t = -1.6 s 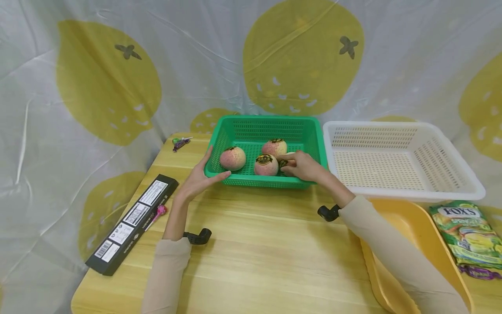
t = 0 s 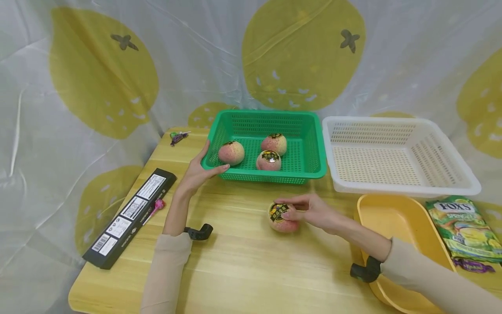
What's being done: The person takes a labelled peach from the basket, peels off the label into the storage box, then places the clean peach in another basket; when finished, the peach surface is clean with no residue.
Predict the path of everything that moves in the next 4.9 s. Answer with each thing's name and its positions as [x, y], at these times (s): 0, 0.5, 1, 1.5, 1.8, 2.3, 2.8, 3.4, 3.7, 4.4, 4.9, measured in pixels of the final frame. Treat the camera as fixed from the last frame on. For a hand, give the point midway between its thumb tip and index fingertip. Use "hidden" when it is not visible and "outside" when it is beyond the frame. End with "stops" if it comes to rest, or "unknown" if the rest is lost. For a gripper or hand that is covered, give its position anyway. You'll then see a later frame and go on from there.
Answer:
round black and gold label: [278, 212] [278, 209] [281, 206] [284, 208] [283, 212] [286, 213] [288, 214] [310, 210] [355, 209] [369, 219] [370, 221]
left hand: [212, 152] [211, 151] [253, 195] [281, 210] stops
right hand: [274, 208] [273, 206] [276, 206] [279, 206] [282, 208] [285, 207] [285, 207] [305, 202] [352, 202] [367, 214] [374, 215]

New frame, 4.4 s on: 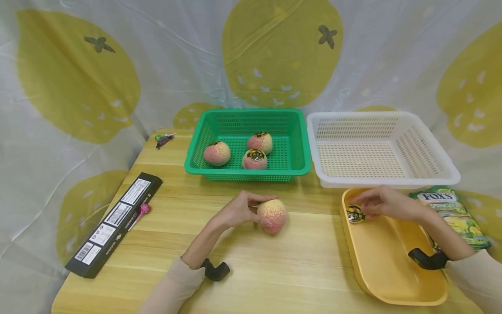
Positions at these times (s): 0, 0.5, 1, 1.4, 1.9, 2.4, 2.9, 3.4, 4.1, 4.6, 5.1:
pink and yellow peach: [271, 216] [272, 216] [273, 217] [273, 217] [329, 184] [349, 160] [350, 167] [351, 169] [334, 168] stops
left hand: [267, 211] [267, 211] [269, 211] [269, 211] [326, 178] [351, 154] [353, 163] [351, 165] [292, 146] [196, 150] [197, 153]
right hand: [353, 208] [359, 210] [436, 142] [439, 145] [435, 153] stops

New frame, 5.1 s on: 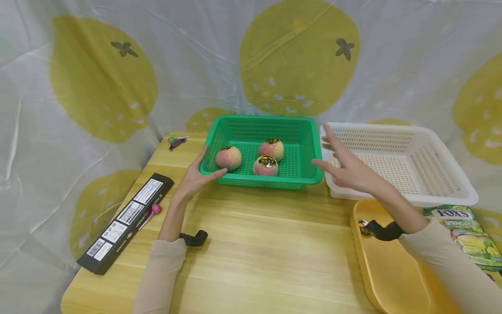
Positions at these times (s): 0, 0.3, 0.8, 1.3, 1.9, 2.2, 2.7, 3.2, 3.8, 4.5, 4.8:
pink and yellow peach: [266, 167] [266, 167] [263, 167] [262, 167] [261, 168] [265, 166] [276, 177] [282, 223] stops
round black and gold label: [267, 161] [267, 161] [262, 161] [260, 162] [260, 163] [264, 160] [279, 168] [281, 214] [281, 214] stops
right hand: [315, 142] [270, 154] [256, 159] [252, 161] [253, 162] [256, 159] [271, 168] [274, 213] [275, 212] [280, 215] [282, 214]

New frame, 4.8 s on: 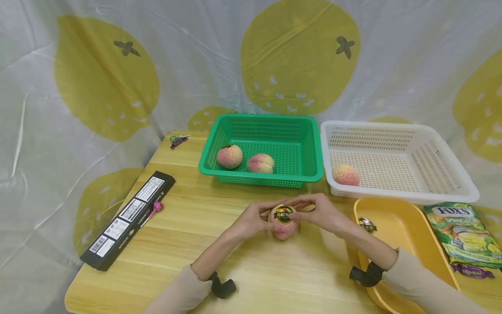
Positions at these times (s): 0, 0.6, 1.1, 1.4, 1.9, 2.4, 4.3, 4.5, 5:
pink and yellow peach: [283, 222] [284, 223] [284, 223] [284, 223] [284, 221] [285, 220] [301, 218] [328, 183] [352, 144]
round black and gold label: [284, 215] [284, 216] [284, 216] [290, 210] [360, 210] [381, 239] [371, 248] stops
left hand: [280, 215] [280, 217] [280, 216] [279, 216] [279, 215] [279, 213] [298, 210] [324, 177] [352, 138]
right hand: [283, 212] [287, 213] [283, 212] [288, 206] [357, 205] [380, 235] unknown

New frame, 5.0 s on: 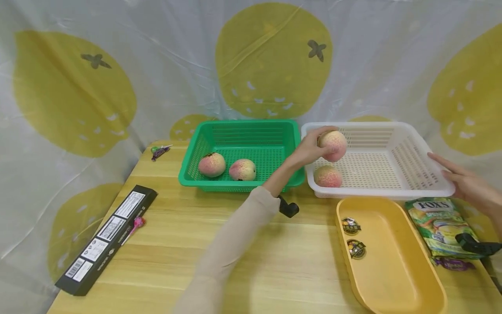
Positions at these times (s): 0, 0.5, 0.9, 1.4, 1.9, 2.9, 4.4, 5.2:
pink and yellow peach: [333, 146] [336, 151] [335, 153] [337, 159] [333, 159] stops
pink and yellow peach: [242, 170] [242, 170] [242, 170] [242, 170] [242, 170] [242, 170] [240, 167] [249, 159]
round black and gold label: [239, 179] [239, 179] [239, 179] [239, 179] [239, 179] [239, 179] [239, 172] [246, 161]
left hand: [332, 140] [338, 143] [334, 144] [336, 149] [333, 136] [192, 159] unknown

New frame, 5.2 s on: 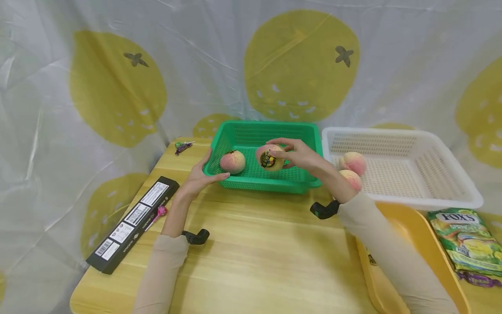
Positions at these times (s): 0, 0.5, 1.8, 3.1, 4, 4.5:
pink and yellow peach: [271, 158] [283, 201] [290, 223] stops
round black and gold label: [267, 160] [288, 206] [290, 225] [295, 220] [332, 210] [394, 227]
left hand: [213, 160] [213, 160] [255, 199] [290, 219] stops
right hand: [264, 150] [278, 191] [282, 214] [292, 215] [326, 206] [385, 220]

